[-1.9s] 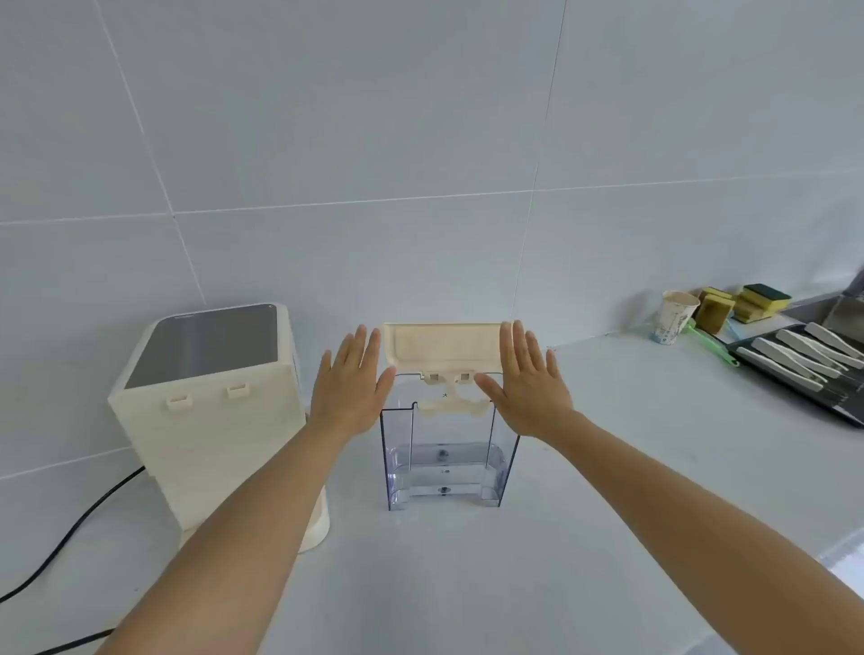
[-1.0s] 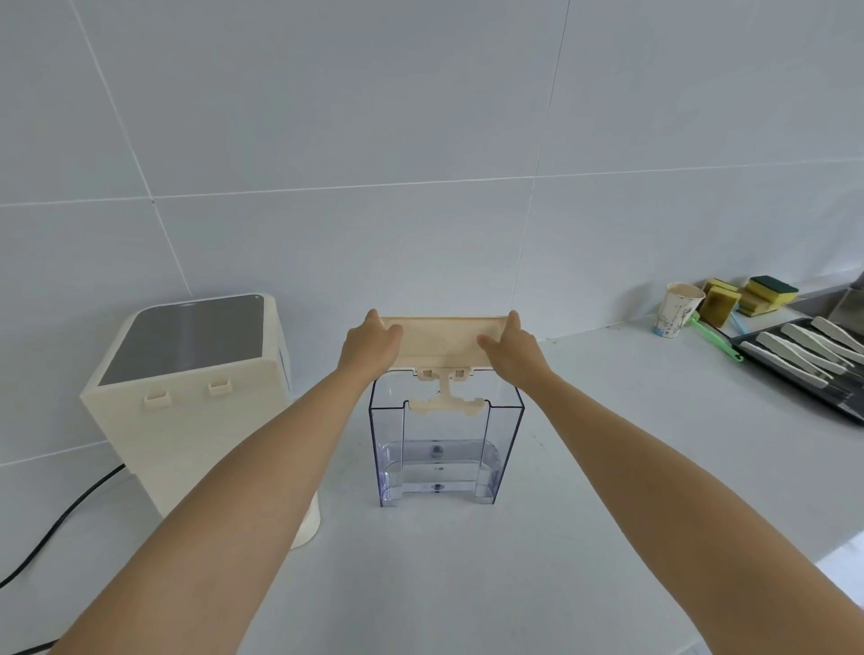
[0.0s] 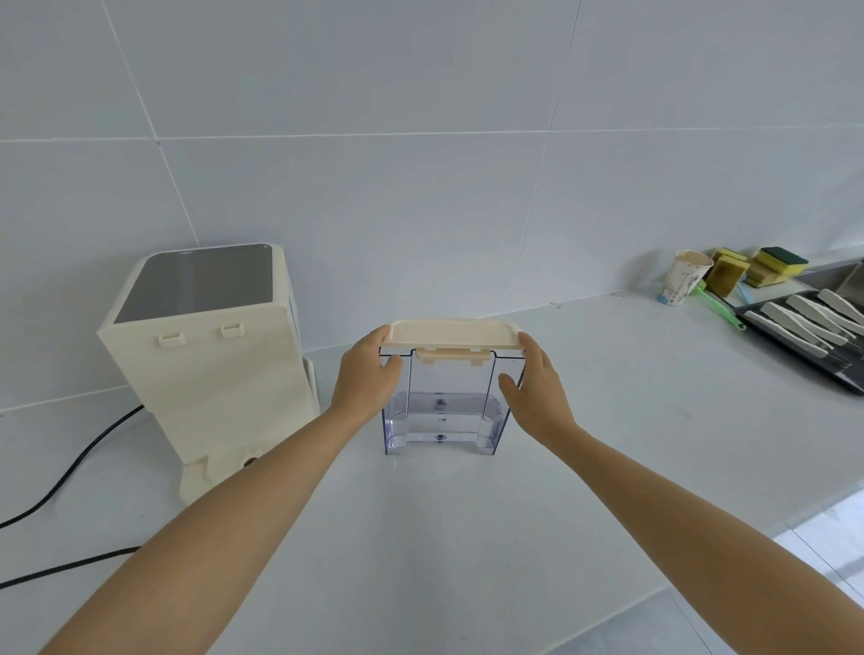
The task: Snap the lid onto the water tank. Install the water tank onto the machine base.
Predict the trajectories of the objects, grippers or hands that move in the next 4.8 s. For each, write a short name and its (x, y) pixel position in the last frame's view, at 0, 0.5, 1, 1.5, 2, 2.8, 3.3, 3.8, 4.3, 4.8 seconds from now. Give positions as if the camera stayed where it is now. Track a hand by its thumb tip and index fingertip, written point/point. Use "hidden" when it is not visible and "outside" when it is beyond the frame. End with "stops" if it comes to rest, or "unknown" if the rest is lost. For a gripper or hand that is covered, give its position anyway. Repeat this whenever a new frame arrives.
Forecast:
cream tank lid: (452, 334) (453, 338) (450, 338) (449, 339) (461, 360) (429, 366) (433, 365) (433, 363) stops
clear plastic water tank: (445, 400) (445, 400) (448, 401) (449, 405) (449, 428) (416, 445) (422, 436) (429, 436) (429, 433) (430, 428)
left hand: (391, 354)/(388, 322) (395, 374)/(384, 330) (408, 371)/(360, 331) (439, 365)/(378, 334) (450, 348)/(389, 313) (463, 354)/(436, 302) (460, 357)/(439, 305) (413, 378)/(348, 334) (425, 431)/(375, 398) (412, 422)/(360, 388)
right hand: (507, 371)/(522, 330) (502, 383)/(518, 340) (506, 319)/(519, 300) (495, 332)/(490, 321) (485, 373)/(505, 373) (439, 405)/(443, 407) (455, 411)/(463, 421) (482, 387)/(498, 319) (478, 400)/(459, 345) (469, 408)/(443, 346)

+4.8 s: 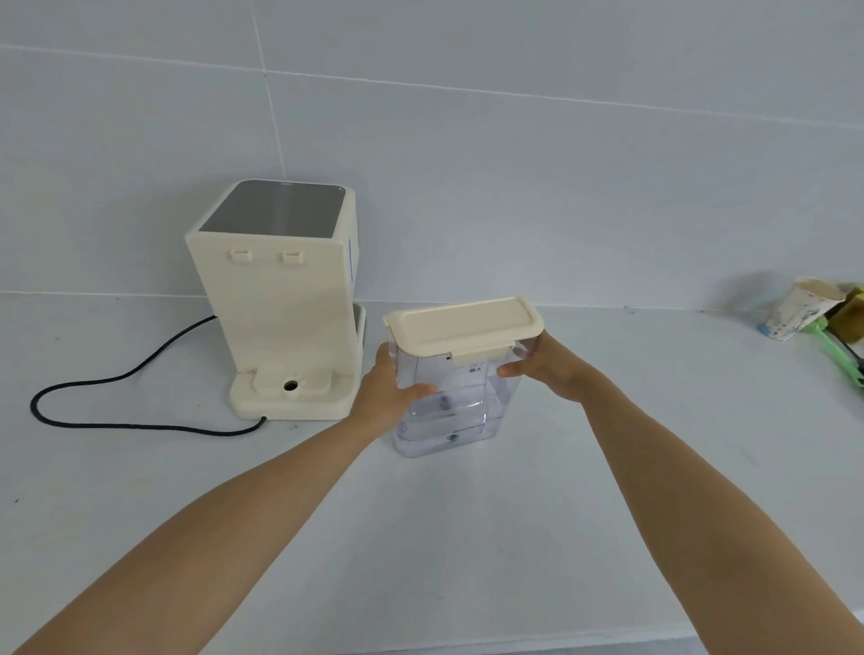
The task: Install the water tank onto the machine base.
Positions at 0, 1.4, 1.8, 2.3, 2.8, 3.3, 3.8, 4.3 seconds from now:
cream tank lid: (464, 325) (320, 211) (248, 186) (244, 196) (252, 213) (258, 231) (264, 247) (264, 252)
clear plastic water tank: (456, 396) (316, 309) (251, 286) (244, 288) (249, 299) (255, 314) (262, 325) (262, 328)
left hand: (435, 381)/(395, 338) (265, 276)/(259, 247) (193, 255)/(191, 212) (190, 258)/(189, 217) (197, 271)/(199, 235) (205, 284)/(210, 249) (212, 299)/(219, 260) (213, 305)/(212, 274)
right hand: (494, 382)/(486, 317) (353, 274)/(374, 224) (283, 247)/(307, 199) (266, 258)/(301, 216) (271, 275)/(310, 233) (279, 290)/(317, 245) (282, 298)/(321, 257) (282, 303)/(323, 260)

